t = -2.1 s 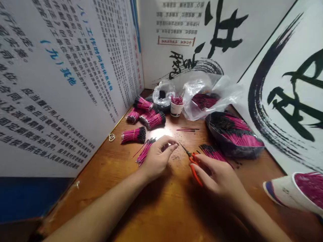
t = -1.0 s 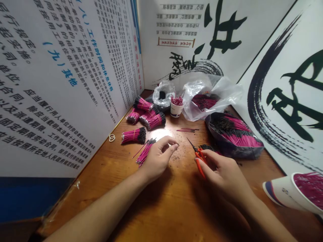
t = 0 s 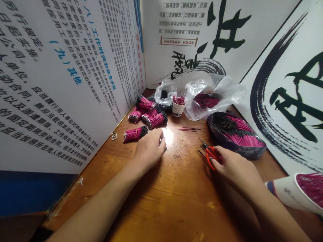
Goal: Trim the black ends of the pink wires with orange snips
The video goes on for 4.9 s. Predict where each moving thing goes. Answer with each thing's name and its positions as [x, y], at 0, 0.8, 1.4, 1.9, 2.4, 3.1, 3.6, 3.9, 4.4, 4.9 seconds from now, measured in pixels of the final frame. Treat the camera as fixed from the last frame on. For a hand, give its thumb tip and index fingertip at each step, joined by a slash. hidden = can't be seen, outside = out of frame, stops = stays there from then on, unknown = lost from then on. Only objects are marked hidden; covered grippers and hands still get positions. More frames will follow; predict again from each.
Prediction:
orange-handled snips: [209, 153] [209, 148] [193, 159] stops
pink wire with black end: [201, 153] [202, 152] [183, 157] [175, 143] stops
left hand: [163, 139]/[163, 142] [167, 139]/[169, 140] [185, 154]/[185, 157] [179, 145]/[178, 146] stops
right hand: [212, 158]/[215, 160] [208, 155]/[207, 152] [193, 164]/[190, 164] [191, 166]/[192, 167] [191, 166]/[193, 171] [191, 166]/[194, 171] [190, 165]/[193, 170] [190, 166]/[194, 171] [191, 165]/[194, 170] [190, 165]/[192, 168]

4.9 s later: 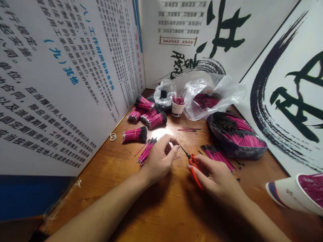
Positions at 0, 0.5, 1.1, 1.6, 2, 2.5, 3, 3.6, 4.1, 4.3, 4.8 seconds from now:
right hand: [190, 167]/[192, 169] [190, 166]/[192, 170] [191, 166]/[196, 174] [191, 167]/[195, 171] [193, 167]/[195, 172] [192, 167]/[194, 171] [193, 167]/[195, 173] [193, 167]/[196, 173] [193, 167]/[195, 171] stops

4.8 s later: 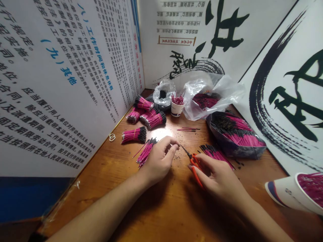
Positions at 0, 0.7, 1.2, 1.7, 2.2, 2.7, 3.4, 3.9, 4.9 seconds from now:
orange-handled snips: [193, 161] [192, 161] [192, 162] [192, 161] [192, 162] [197, 158] [193, 162] [207, 151] [209, 152]
left hand: [177, 145]/[180, 148] [178, 145]/[180, 148] [177, 146]/[180, 149] [178, 145]/[180, 149] [178, 145]/[180, 148] [177, 145]/[179, 148] [177, 146]/[179, 149] [165, 138]/[165, 141] [177, 151]/[178, 152]
right hand: [191, 167]/[194, 169] [191, 167]/[193, 170] [191, 167]/[193, 171] [192, 167]/[194, 171] [191, 167]/[195, 174] [195, 164]/[198, 170] [193, 167]/[198, 173] [207, 158]/[209, 157] [205, 159]/[207, 158]

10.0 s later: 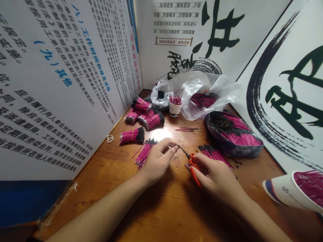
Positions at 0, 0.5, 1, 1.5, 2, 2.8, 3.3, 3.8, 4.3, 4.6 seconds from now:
orange-handled snips: [191, 162] [192, 162] [191, 162] [191, 162] [193, 160] [208, 152] [205, 150] [190, 160] stops
pink wire with black end: hidden hidden hidden hidden hidden [200, 153] [200, 153] [181, 154] [175, 146] [175, 146]
left hand: [178, 147]/[180, 149] [178, 147]/[180, 150] [178, 147]/[181, 150] [177, 147]/[181, 151] [177, 147]/[180, 151] [156, 142]/[154, 146] [178, 152]/[177, 156] [183, 150]/[185, 158] [177, 146]/[179, 148] [178, 147]/[178, 149]
right hand: [190, 167]/[194, 171] [192, 166]/[193, 169] [192, 167]/[195, 173] [190, 166]/[194, 171] [192, 165]/[196, 171] [209, 157]/[214, 160] [204, 157]/[205, 156] [189, 167]/[187, 167] [187, 168]/[192, 172] [186, 166]/[192, 172]

